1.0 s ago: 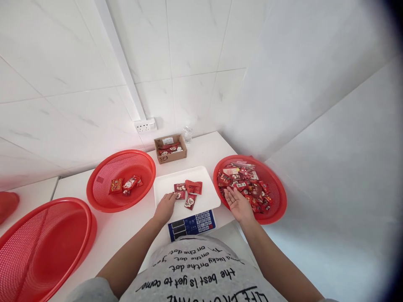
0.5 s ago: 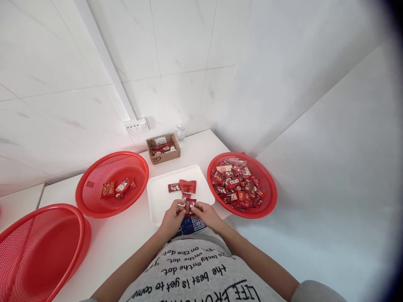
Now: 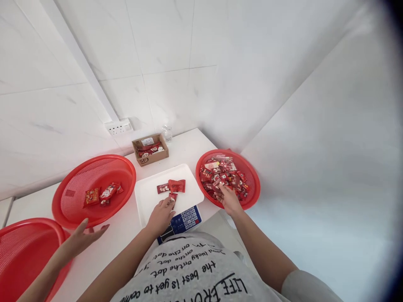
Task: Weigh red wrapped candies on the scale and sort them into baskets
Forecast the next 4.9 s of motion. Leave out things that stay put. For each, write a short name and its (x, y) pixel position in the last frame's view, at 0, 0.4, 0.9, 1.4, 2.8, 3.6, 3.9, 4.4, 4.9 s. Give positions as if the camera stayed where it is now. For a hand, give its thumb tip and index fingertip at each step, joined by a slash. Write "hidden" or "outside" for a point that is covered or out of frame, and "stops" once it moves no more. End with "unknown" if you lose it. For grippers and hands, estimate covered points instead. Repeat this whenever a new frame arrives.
left hand: (173, 212)/(176, 203) (170, 214)/(173, 208) (167, 216)/(168, 210) (167, 213)/(164, 197) (178, 205)/(169, 185) (178, 203)/(171, 186) (152, 193)/(142, 183) (145, 212)/(133, 204) (184, 204)/(179, 187)
right hand: (218, 183)/(220, 187) (226, 186)/(225, 186) (207, 181)/(207, 173) (178, 189)/(178, 186) (182, 192)/(176, 185) (181, 195)/(178, 186) (204, 189)/(204, 181) (204, 195)/(203, 188) (204, 195)/(203, 188)

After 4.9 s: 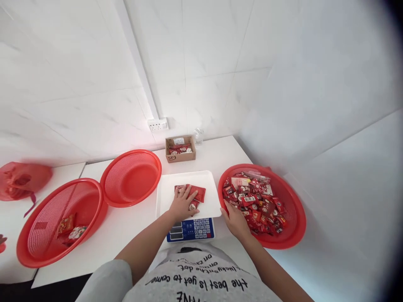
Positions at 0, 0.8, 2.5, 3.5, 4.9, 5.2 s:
bunch of red wrapped candies: (191, 195) (194, 192) (133, 186) stops
bunch of red and white wrapped candies: hidden hidden hidden (197, 193) (187, 196) (187, 196)
left hand: (199, 210)/(197, 191) (195, 205)/(195, 189) (158, 199)/(159, 193) (168, 207)/(170, 200) (185, 208)/(188, 200) (184, 205)/(188, 196)
right hand: (223, 209)/(224, 201) (222, 208)/(223, 202) (233, 206)/(231, 198) (205, 185)/(206, 186) (200, 201)/(193, 192) (202, 204)/(192, 191)

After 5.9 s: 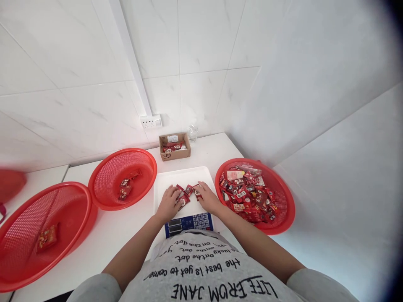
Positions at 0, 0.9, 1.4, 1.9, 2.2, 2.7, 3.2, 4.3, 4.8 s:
large red candy packet: hidden hidden hidden hidden hidden hidden (212, 181) (200, 186) (200, 186)
left hand: (181, 200)/(182, 193) (188, 205)/(187, 191) (185, 201)/(188, 191) (188, 199)/(186, 186) (186, 203)/(184, 190) (180, 206)/(178, 194) (183, 207)/(181, 194) (197, 205)/(197, 188) (201, 202)/(202, 187)
right hand: (201, 197)/(192, 188) (200, 204)/(192, 196) (208, 201)/(200, 195) (230, 200)/(226, 195) (225, 200)/(226, 188) (233, 195)/(231, 192) (219, 181)/(215, 182) (223, 194)/(222, 194) (219, 202)/(220, 191)

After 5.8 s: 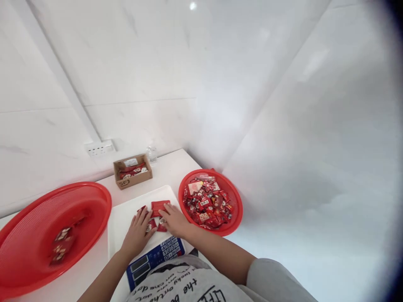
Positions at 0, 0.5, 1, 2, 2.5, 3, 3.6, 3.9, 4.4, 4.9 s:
red plastic mesh basket: outside outside outside outside outside (29, 231) (63, 215) (67, 214) stops
large red candy packet: (161, 207) (161, 208) (157, 208) (148, 211) stops
left hand: (156, 226)/(154, 211) (161, 227)/(164, 211) (166, 223)/(167, 209) (19, 285)/outside outside outside/(16, 268) (75, 248)/(87, 236) (131, 232)/(129, 216) (154, 234)/(149, 211) (146, 235)/(150, 227)
right hand: (161, 225)/(159, 211) (177, 219)/(178, 203) (183, 220)/(182, 207) (183, 221)/(183, 211) (183, 221)/(182, 211) (183, 221)/(182, 211) (183, 221)/(183, 211) (183, 221)/(182, 211) (184, 221)/(182, 211) (161, 224)/(156, 216)

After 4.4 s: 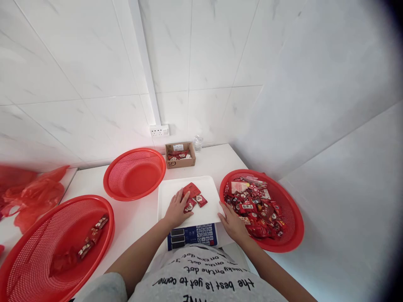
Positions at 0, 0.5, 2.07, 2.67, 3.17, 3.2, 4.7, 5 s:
bunch of red and white wrapped candies: (194, 203) (190, 206) (174, 212) (191, 220) (156, 187) (147, 180) (134, 175) (134, 175)
large red candy packet: (191, 190) (191, 190) (189, 194) (188, 206) (156, 180) (147, 174) stops
left hand: (191, 214)/(189, 192) (185, 212)/(189, 206) (177, 205)/(176, 203) (193, 207)/(193, 207) (155, 178)/(155, 180) (149, 174)/(150, 176) (183, 207)/(182, 206) (184, 207)/(183, 206)
right hand: (221, 214)/(220, 204) (198, 207)/(195, 198) (196, 196)/(191, 194) (190, 210)/(188, 206) (218, 203)/(216, 199) (221, 202)/(219, 198) (225, 205)/(226, 201) (234, 209)/(230, 207)

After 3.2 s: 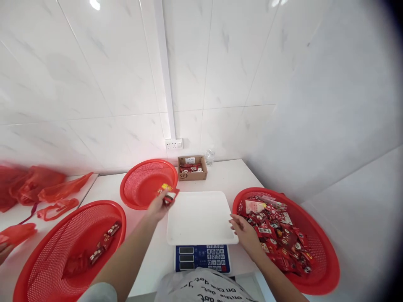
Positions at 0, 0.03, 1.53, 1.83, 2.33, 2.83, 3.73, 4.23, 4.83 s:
bunch of red and white wrapped candies: (167, 198) (160, 190) (148, 184) stops
large red candy packet: (169, 190) (161, 183) stops
handful of red and orange wrapped candies: hidden hidden hidden hidden hidden hidden (269, 228) (222, 210) (206, 214)
left hand: (168, 188)/(168, 190) (163, 184)/(163, 186) (194, 221)/(193, 220) (195, 222)/(194, 220) (196, 223)/(195, 221) (195, 224)/(194, 222) (196, 222)/(194, 222) (195, 223)/(195, 222) (196, 224)/(196, 213)
right hand: (231, 221)/(228, 216) (234, 221)/(231, 216) (238, 225)/(240, 221) (249, 231)/(244, 228) (249, 244)/(252, 225) (251, 242)/(250, 225) (265, 227)/(263, 222) (221, 202)/(221, 196) (216, 216)/(212, 207)

